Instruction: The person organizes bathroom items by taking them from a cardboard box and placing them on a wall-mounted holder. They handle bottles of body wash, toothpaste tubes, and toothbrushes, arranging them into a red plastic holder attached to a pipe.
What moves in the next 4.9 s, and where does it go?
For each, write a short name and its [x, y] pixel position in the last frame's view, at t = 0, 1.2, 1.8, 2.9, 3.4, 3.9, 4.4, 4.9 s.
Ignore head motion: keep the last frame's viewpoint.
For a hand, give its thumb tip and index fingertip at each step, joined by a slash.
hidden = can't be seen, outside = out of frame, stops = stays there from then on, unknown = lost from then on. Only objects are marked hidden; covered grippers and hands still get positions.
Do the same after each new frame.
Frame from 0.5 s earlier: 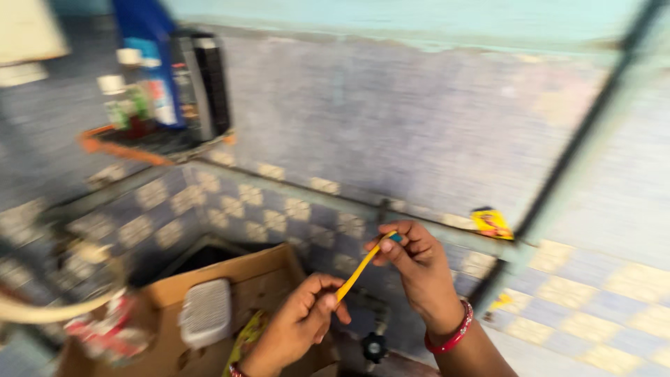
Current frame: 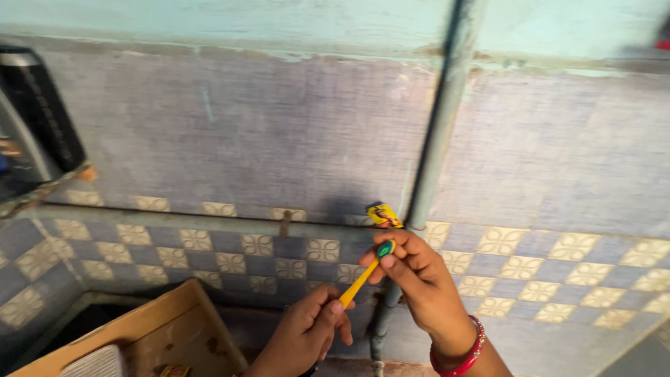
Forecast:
yellow toothbrush: [365, 275] outside hidden outside outside outside outside outside
left hand: [337, 302]/[346, 308] [409, 286]/[405, 286] [554, 132]/[603, 93] [535, 114]/[583, 55] [528, 121]/[581, 54] [537, 118]/[574, 58] [545, 112]/[579, 51] [554, 80]/[565, 46]
right hand: [386, 256]/[375, 238] outside unknown

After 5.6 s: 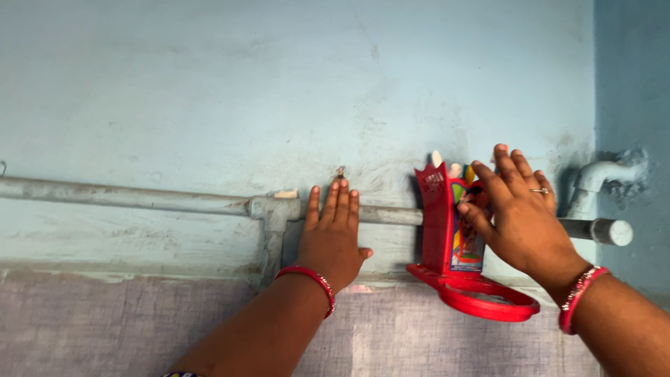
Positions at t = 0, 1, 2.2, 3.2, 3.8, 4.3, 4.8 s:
left hand: [372, 247]/[355, 189] [359, 285]/[345, 226] outside unknown
right hand: [464, 208]/[479, 165] [470, 237]/[476, 189] outside unknown

